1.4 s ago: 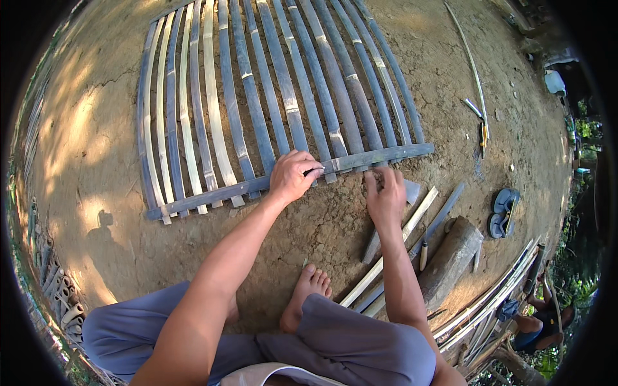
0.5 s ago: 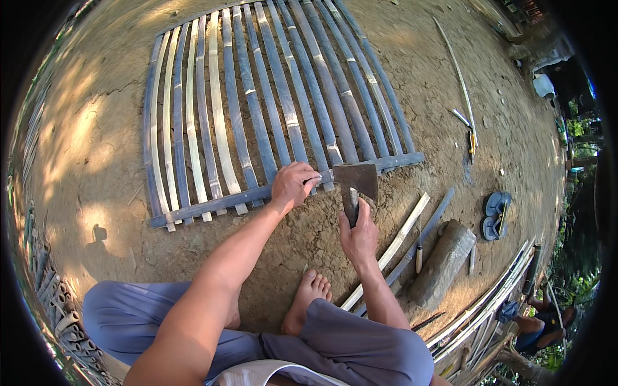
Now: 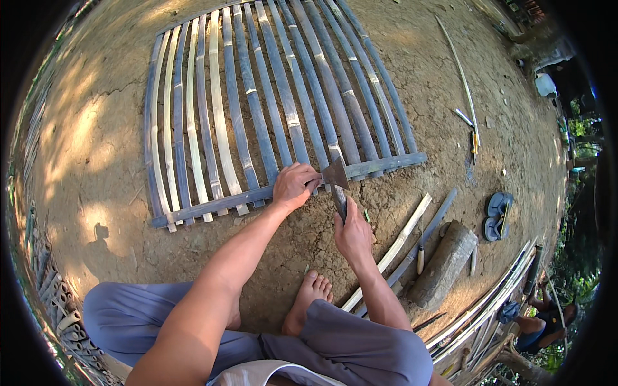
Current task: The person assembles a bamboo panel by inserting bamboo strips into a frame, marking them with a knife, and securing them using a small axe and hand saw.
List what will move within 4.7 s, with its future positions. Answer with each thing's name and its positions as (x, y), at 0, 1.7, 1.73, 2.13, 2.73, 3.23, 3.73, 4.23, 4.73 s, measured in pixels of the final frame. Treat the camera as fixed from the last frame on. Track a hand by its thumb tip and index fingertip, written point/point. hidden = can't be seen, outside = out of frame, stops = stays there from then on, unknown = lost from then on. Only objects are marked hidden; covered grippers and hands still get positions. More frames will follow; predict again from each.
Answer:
small axe with wooden handle: (337, 187) (355, 177) (355, 180) (342, 186) (358, 181) (336, 187) (345, 181) (340, 187) (346, 186)
left hand: (319, 181)/(319, 178) (319, 185)/(323, 178) (318, 185)/(323, 178) (315, 184)/(323, 181) (302, 170)/(304, 168) (306, 170)/(307, 169) (302, 169)/(304, 168) (303, 167)/(306, 166) (202, 164)/(207, 154)
right hand: (339, 216)/(352, 198) (352, 212)/(366, 187) (351, 211)/(365, 186) (340, 216)/(354, 192) (338, 206)/(356, 181) (341, 212)/(354, 191) (336, 207)/(349, 185) (340, 214)/(352, 191) (335, 206)/(351, 187)

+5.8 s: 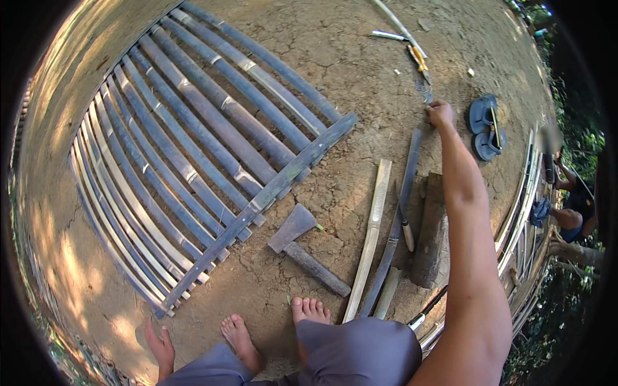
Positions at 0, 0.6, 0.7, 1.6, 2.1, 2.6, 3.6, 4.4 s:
small axe with wooden handle: (299, 249) (299, 249) (299, 249) (299, 249) (299, 249) (300, 239) (213, 281) (209, 278)
left hand: (161, 332)/(146, 320) (181, 335)/(173, 325) (193, 310)/(193, 298) (186, 254)/(187, 250) (207, 268)/(201, 262) (205, 265)/(204, 262) (205, 265)/(202, 263) (191, 258)/(191, 252)
right hand: (419, 108)/(423, 105) (394, 92)/(396, 99) (334, 130)/(336, 139) (206, 253)/(205, 247) (209, 263)/(203, 260) (311, 253)/(320, 234) (232, 294)/(226, 274) (222, 292)/(226, 277)

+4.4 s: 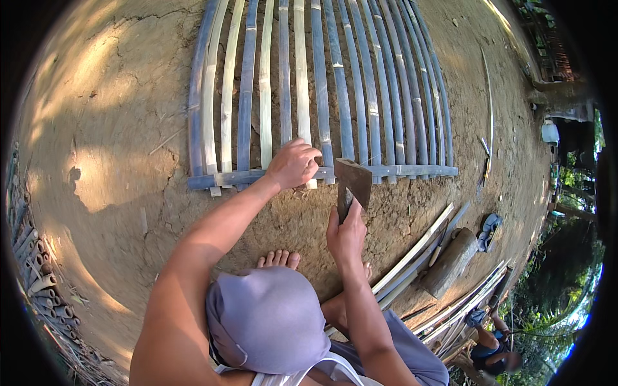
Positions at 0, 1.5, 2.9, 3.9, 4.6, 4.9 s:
small axe with wooden handle: (350, 190) (360, 184) (365, 199) (300, 197) (362, 200) (336, 201)
left hand: (314, 162)/(317, 158) (297, 142)/(297, 135) (316, 175)/(320, 174) (288, 139)/(293, 134) (302, 146)/(303, 135) (304, 144)/(302, 133)
right hand: (334, 210)/(349, 200) (340, 202)/(360, 190) (345, 215)/(363, 203) (315, 230)/(315, 200) (341, 222)/(362, 206) (325, 213)/(338, 203)

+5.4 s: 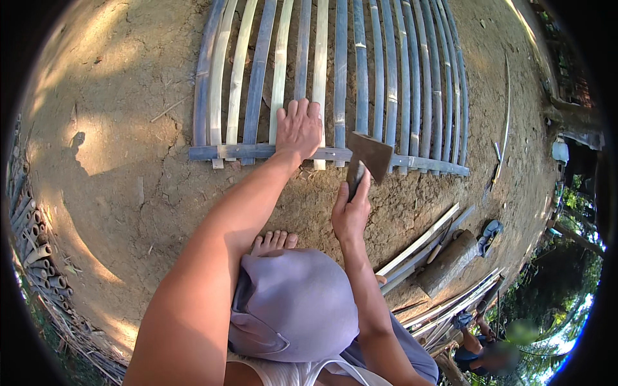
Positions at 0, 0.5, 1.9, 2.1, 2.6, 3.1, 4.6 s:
small axe with wooden handle: (364, 164) (387, 200) (335, 166) (297, 148) (289, 146) (290, 147) (277, 150)
left hand: (318, 120)/(316, 114) (318, 118)/(317, 112) (201, 164)/(197, 151) (192, 162)/(183, 151) (239, 141)/(236, 136) (243, 143)/(241, 138) (230, 119)/(224, 107)
right hand: (346, 188)/(363, 175) (348, 195)/(369, 182) (320, 190)/(329, 184) (289, 179)/(302, 164) (286, 177)/(302, 158) (285, 178)/(301, 161) (270, 179)/(286, 157)

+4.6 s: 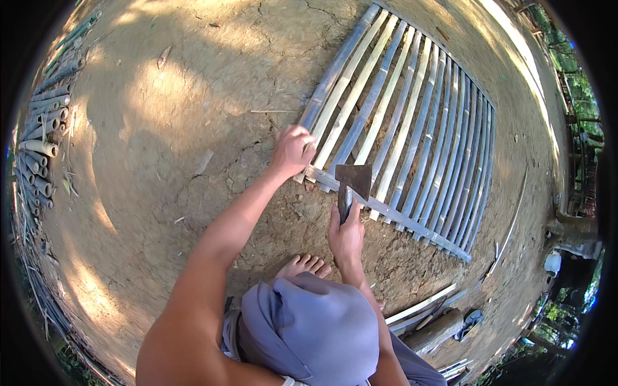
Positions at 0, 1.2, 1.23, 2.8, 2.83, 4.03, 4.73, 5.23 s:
small axe with wooden handle: (350, 190) (363, 185) (363, 184) (335, 235) (335, 235) (335, 235) (335, 235) (329, 241)
slatted bamboo panel: (417, 130) (417, 130) (417, 130) (422, 148) (420, 147) stops
small metal nail: hidden hidden hidden hidden hidden (363, 208) (341, 188) (338, 190)
left hand: (316, 149)/(314, 137) (312, 137)/(304, 118) (312, 138)/(304, 119) (305, 130)/(286, 141) (305, 129)/(285, 140) (332, 150)/(325, 136) (334, 192)/(336, 185) (336, 190)/(334, 188)
right hand: (336, 209)/(353, 198) (338, 206)/(356, 193) (341, 202)/(360, 190) (324, 176)/(323, 174) (313, 177)/(313, 175) (355, 202)/(356, 197) (345, 191)/(345, 186) (330, 266)/(341, 251)

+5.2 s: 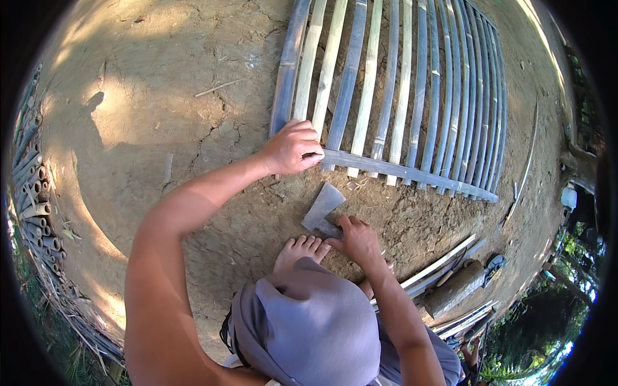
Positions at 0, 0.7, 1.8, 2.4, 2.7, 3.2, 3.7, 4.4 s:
small axe with wooden handle: (324, 217) (354, 175) (348, 173) (346, 169) (339, 168) (337, 168) (344, 190) (357, 175)
left hand: (320, 157)/(317, 155) (320, 157)/(317, 155) (317, 145)/(322, 141) (302, 111)/(286, 90) (301, 103)/(285, 83) (304, 112)/(289, 92) unknown
right hand: (332, 240)/(342, 222) (342, 203)/(363, 179) (340, 200)/(358, 181) (342, 190)/(362, 165) (344, 191)/(361, 164) (346, 188)/(362, 163) (341, 194)/(362, 174) (341, 195)/(358, 179)

